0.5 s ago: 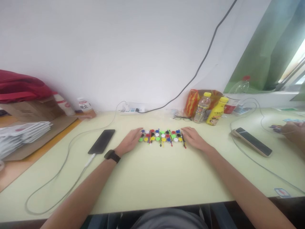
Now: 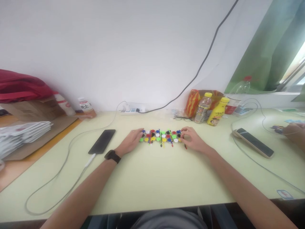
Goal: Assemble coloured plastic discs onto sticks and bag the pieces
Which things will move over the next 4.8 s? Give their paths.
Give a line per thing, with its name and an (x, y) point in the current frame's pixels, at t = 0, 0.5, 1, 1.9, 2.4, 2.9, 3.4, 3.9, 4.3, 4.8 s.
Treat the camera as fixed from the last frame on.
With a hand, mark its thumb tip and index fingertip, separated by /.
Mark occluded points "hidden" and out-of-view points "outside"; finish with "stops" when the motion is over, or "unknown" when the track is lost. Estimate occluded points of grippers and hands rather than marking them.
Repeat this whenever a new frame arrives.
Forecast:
yellow plastic disc: (180, 140) (180, 140) (180, 140) (180, 140) (180, 140) (180, 140) (179, 140) (170, 147) (165, 156) (165, 156)
yellow plastic stick: hidden hidden hidden hidden hidden hidden hidden (175, 143) (165, 149) (163, 149)
left hand: (142, 133)/(144, 130) (142, 133)/(145, 130) (142, 133)/(145, 130) (142, 134)/(142, 126) (142, 134)/(143, 126) (142, 133)/(143, 126) (142, 133)/(142, 126) (154, 146)/(155, 142) (160, 150)/(161, 145) (160, 148)/(160, 152)
right hand: (182, 140)/(182, 141) (187, 138)/(187, 140) (187, 139)/(185, 140) (190, 134)/(187, 136) (183, 138)/(181, 140) (182, 139)/(180, 140) (181, 140)/(180, 141) (173, 148)/(172, 148) (168, 155)/(168, 153) (166, 151)/(164, 149)

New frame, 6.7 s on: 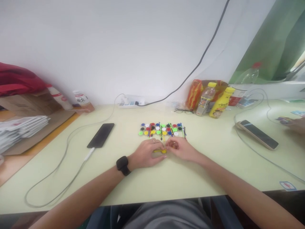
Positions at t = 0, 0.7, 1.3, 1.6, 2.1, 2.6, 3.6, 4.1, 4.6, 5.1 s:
white plastic stick: hidden hidden hidden hidden hidden hidden hidden (188, 127) (179, 132) (176, 133)
left hand: (166, 156)/(166, 152) (157, 138)/(158, 137) (156, 138)/(158, 137) (156, 138)/(157, 137) (156, 138)/(158, 137) (157, 138)/(159, 138) (157, 138)/(159, 138) (157, 138)/(159, 138) (157, 139)/(159, 138) (159, 141)/(160, 137)
right hand: (166, 148)/(167, 149) (187, 123)/(186, 123) (196, 125)/(191, 123) (186, 130)/(184, 130) (186, 130)/(185, 131) (185, 133)/(186, 134) (183, 133)/(185, 131) (187, 129)/(185, 128) (178, 134)/(175, 136) (173, 133)/(174, 134)

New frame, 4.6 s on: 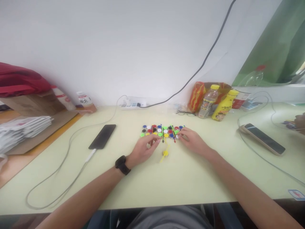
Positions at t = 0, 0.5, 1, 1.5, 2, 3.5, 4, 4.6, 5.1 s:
yellow plastic disc: (165, 153) (165, 153) (165, 153) (167, 141) hidden (201, 134) stops
yellow plastic stick: (164, 155) (164, 155) (164, 155) (167, 142) hidden hidden hidden hidden hidden
white plastic disc: (177, 136) (176, 136) (164, 146) hidden hidden (165, 154) stops
white plastic stick: (182, 135) (178, 135) (163, 145) (156, 141) (163, 154) (165, 147) (165, 152) stops
left hand: (159, 141)/(161, 141) (161, 144)/(162, 139) (165, 148)/(163, 146) (159, 141)/(161, 141) (168, 163)/(171, 154) (163, 156)/(165, 148) (164, 153)/(164, 154) (161, 154)/(166, 157) (160, 157)/(165, 153)
right hand: (180, 136)/(177, 139) (176, 135)/(176, 137) (165, 142)/(163, 147) (172, 144)/(172, 146) (202, 132)/(203, 134) (172, 149)/(171, 145) (168, 154)/(168, 155) (170, 153)/(168, 155) (170, 149)/(168, 148)

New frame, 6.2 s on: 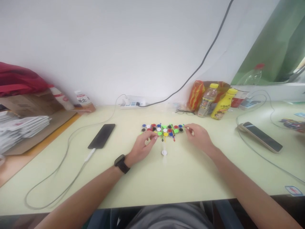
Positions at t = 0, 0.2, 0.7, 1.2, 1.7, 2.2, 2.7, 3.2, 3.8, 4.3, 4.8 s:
white plastic disc: (164, 152) (164, 152) (164, 152) (164, 152) (164, 152) (164, 152) (164, 152) (164, 152) (164, 152) (171, 156) (176, 163)
white plastic stick: (164, 152) (164, 152) (164, 152) (164, 152) (164, 152) (164, 152) (164, 152) (164, 152) (164, 152) (171, 155) (178, 163)
black plastic stick: hidden hidden hidden hidden (189, 132) (192, 131) (192, 127) (199, 114) (187, 126) (188, 126) (188, 129)
left hand: (156, 138)/(158, 139) (156, 137)/(158, 139) (157, 139)/(159, 140) (157, 138)/(159, 139) (157, 139)/(159, 140) (157, 139)/(160, 140) (157, 139)/(159, 139) (157, 139)/(160, 140) (162, 145)/(163, 147) (169, 169)/(175, 149) (173, 168)/(180, 157)
right hand: (187, 130)/(184, 129) (194, 129)/(190, 130) (191, 135)/(191, 137) (194, 128)/(192, 127) (195, 133)/(190, 133) (199, 130)/(195, 130) (196, 127)/(194, 128) (200, 117)/(199, 114) (187, 125)/(190, 125) (187, 127)/(188, 127) (190, 129)/(189, 129)

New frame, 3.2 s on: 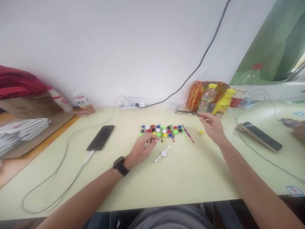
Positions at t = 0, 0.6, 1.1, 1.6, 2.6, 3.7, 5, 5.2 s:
white plastic disc: (163, 153) (163, 153) (170, 157) (176, 164) (195, 131) stops
white plastic stick: (163, 153) (163, 153) (170, 156) (177, 165) (176, 164) (202, 137) (195, 131) (195, 131)
black plastic disc: (180, 130) (180, 130) (180, 130) (182, 134) (173, 148) (166, 153) stops
black plastic stick: (198, 114) (186, 126) (187, 127) (187, 129) (175, 142) hidden (164, 145) (164, 147)
left hand: (157, 140)/(159, 141) (161, 146)/(162, 148) (169, 170)/(175, 150) (172, 169)/(179, 159) (164, 150)/(167, 147) (166, 154)/(167, 154) (162, 147)/(164, 149) (160, 149)/(161, 151)
right hand: (199, 117)/(198, 115) (187, 126)/(190, 126) (186, 128)/(188, 127) (189, 130)/(188, 129) (176, 147)/(173, 148) (200, 134)/(202, 136) (171, 145)/(166, 148) (170, 146)/(168, 146)

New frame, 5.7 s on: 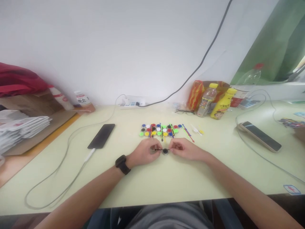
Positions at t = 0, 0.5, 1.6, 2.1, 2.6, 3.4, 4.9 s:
left hand: (160, 152)/(163, 150) (163, 157)/(165, 156) (158, 140)/(161, 139) (159, 141)/(161, 140) (160, 142)/(162, 141) stops
right hand: (171, 151)/(173, 153) (173, 152)/(173, 154) (185, 127)/(185, 131) (194, 133)/(192, 135) (191, 135)/(192, 137) (190, 132)/(191, 134) (186, 135)/(183, 134)

